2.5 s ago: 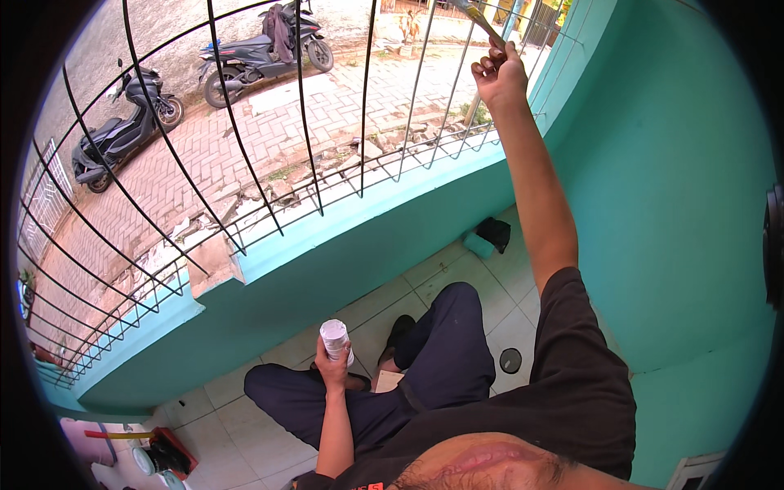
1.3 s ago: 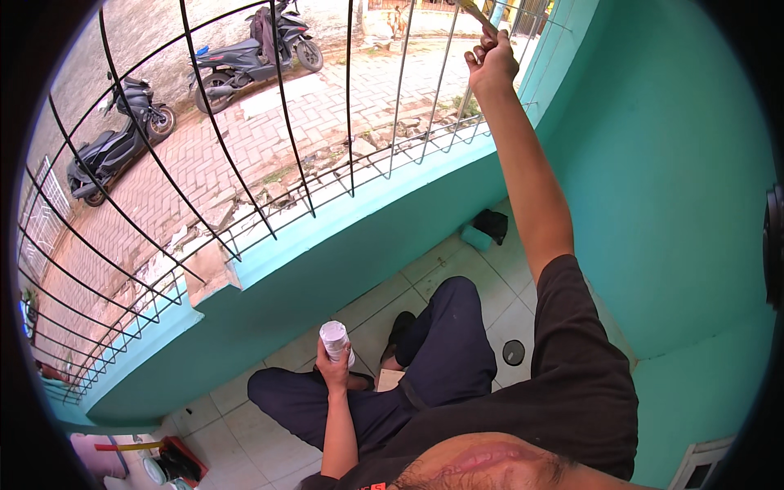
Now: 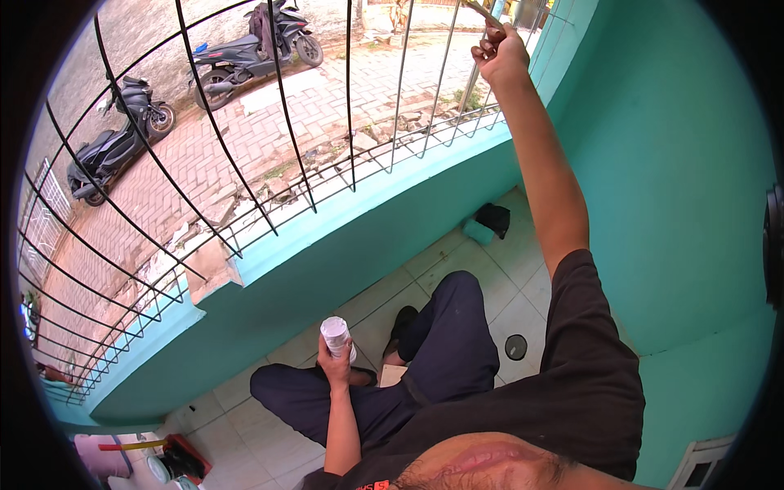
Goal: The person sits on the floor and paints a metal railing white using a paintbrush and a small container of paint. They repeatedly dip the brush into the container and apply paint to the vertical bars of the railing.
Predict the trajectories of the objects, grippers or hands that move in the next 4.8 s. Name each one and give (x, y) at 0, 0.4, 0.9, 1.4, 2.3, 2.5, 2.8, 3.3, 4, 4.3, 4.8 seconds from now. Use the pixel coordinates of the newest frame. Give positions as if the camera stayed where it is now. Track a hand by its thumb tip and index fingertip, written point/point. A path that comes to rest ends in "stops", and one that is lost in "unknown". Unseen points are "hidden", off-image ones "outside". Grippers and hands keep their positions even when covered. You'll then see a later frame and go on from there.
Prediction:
wooden-handled paintbrush: (481, 11) (499, 9) (496, 9) (498, 4) (514, 8) (484, 15) (481, 10) (496, 10) (479, 13) (488, 9) (488, 11)
right hand: (506, 26)/(487, 24) (518, 16)/(513, 20) (529, 29)/(513, 30) (517, 10)/(513, 18) (525, 18)/(511, 18) (515, 27)/(493, 26) (507, 20)/(486, 21) (513, 17)/(502, 18) (505, 20)/(487, 20) (504, 11)/(495, 12) (504, 14)/(500, 18)

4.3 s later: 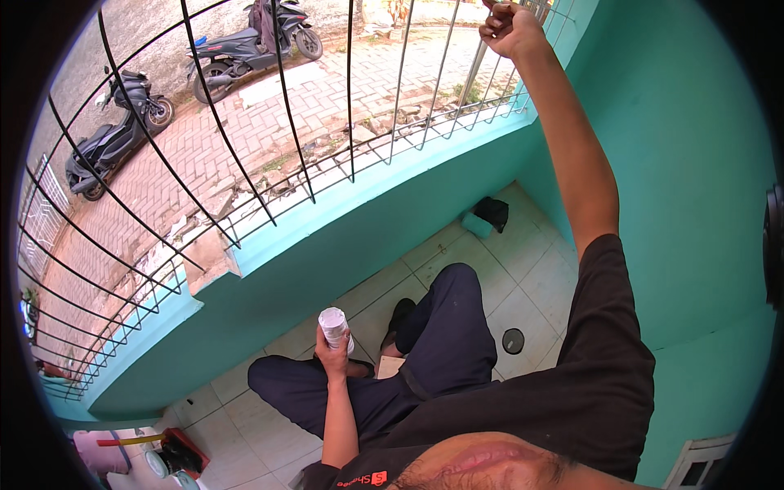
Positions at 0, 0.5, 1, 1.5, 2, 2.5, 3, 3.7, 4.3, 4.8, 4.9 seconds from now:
wooden-handled paintbrush: (489, 4) (488, 5) (519, 4) outside outside (514, 7) outside (514, 8) hidden hidden hidden
right hand: (504, 5)/(496, 6) (504, 9)/(501, 12) (529, 1)/(517, 9) outside/(510, 2) outside outside outside outside outside outside outside

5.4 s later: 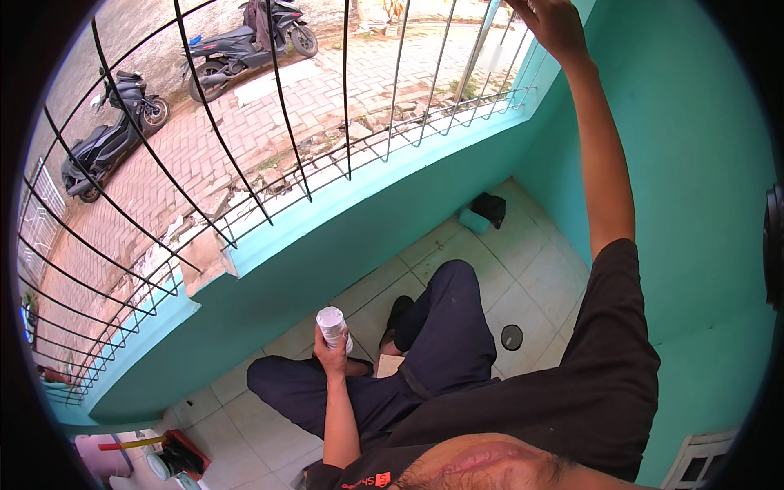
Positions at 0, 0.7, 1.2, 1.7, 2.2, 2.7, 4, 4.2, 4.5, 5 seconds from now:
wooden-handled paintbrush: hidden (504, 12) (479, 82) (401, 248) (399, 245) (419, 242) (377, 238) (404, 200) (409, 160) (434, 176)
small white paint container: (332, 327) (331, 329) (332, 328) (336, 326) (334, 320) (321, 339) (357, 303) (364, 308) (374, 311) (368, 298)
left hand: (345, 331)/(325, 319) (344, 332)/(324, 320) (345, 332)/(325, 319) (350, 330)/(327, 316) (348, 326)/(324, 310) (343, 344)/(307, 329) (369, 310)/(349, 290) (374, 317)/(356, 297) (384, 319)/(367, 298) (379, 305)/(360, 287)
right hand: outside (532, 27)/(512, 24) (506, 111)/(490, 110) (426, 257)/(412, 261) (421, 259)/(407, 262) (436, 265)/(423, 266) (425, 199)/(429, 221) (451, 174)/(451, 196) (459, 148)/(457, 165) (485, 166)/(478, 184)

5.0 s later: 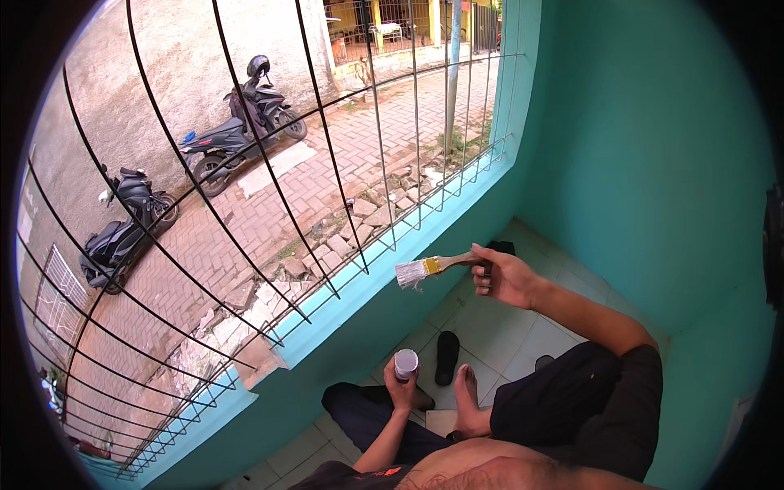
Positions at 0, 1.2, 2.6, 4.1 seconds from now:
wooden-handled paintbrush: (437, 265) (490, 300) (510, 357) (527, 271)
small white paint container: (405, 365) (400, 394) (410, 415) (455, 315)
left hand: (416, 369)/(397, 357) (419, 402)/(386, 383) (425, 421)/(400, 404) (457, 334)/(441, 300)
right hand: (477, 246)/(475, 262) (538, 272)/(536, 288) (547, 358)/(537, 370) (567, 262)/(544, 275)

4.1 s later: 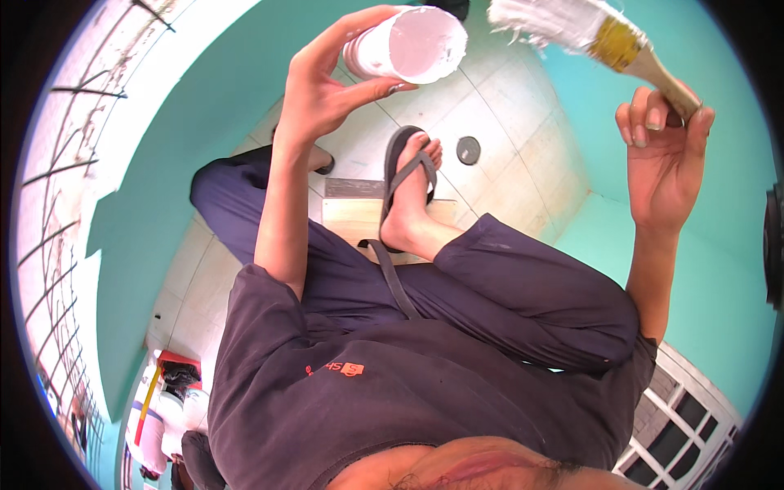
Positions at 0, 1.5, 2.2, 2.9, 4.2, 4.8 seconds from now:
wooden-handled paintbrush: (622, 49) hidden (544, 134) (461, 103) (503, 80) (509, 74)
small white paint container: (407, 48) (426, 102) (428, 115) (522, 181) (590, 163) (599, 165)
left hand: (401, 87)/(383, 14) (419, 126)/(399, 63) (427, 144)/(441, 89) (503, 208)/(516, 144) (431, 271)/(401, 230) (424, 262)/(396, 228)
right hand: (708, 115)/(658, 87) (680, 123)/(634, 78) (633, 170)/(588, 117) (537, 98)/(504, 97) (579, 91)/(551, 83) (589, 90)/(559, 80)

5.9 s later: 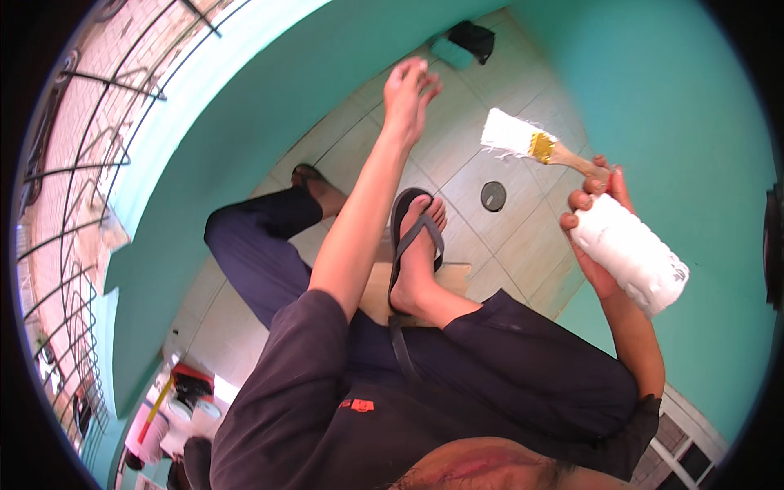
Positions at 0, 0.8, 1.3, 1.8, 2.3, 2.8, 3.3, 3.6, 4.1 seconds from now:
wooden-handled paintbrush: (548, 149) (541, 151) (541, 160) (534, 158) (521, 154) (517, 153) (533, 168) (531, 182) (501, 181)
small white paint container: (627, 252) (596, 229) (589, 230) (595, 237) (600, 245) (600, 246) (589, 236) (573, 221) (542, 203)
left hand: (424, 66)/(421, 65) (417, 325)/(401, 290) (413, 310)/(393, 284) (419, 310)/(402, 287) (424, 318)/(404, 292) (421, 319)/(399, 288) (420, 324)/(408, 292) (430, 311)/(428, 286) (487, 341)/(506, 305)
right hand: (622, 172)/(597, 157) (625, 171)/(579, 151) (623, 174)/(572, 156) (613, 169)/(574, 155) (612, 167)/(576, 157) (609, 166)/(574, 157) (606, 174)/(560, 163) (593, 172)/(564, 168) (568, 164)/(556, 173)

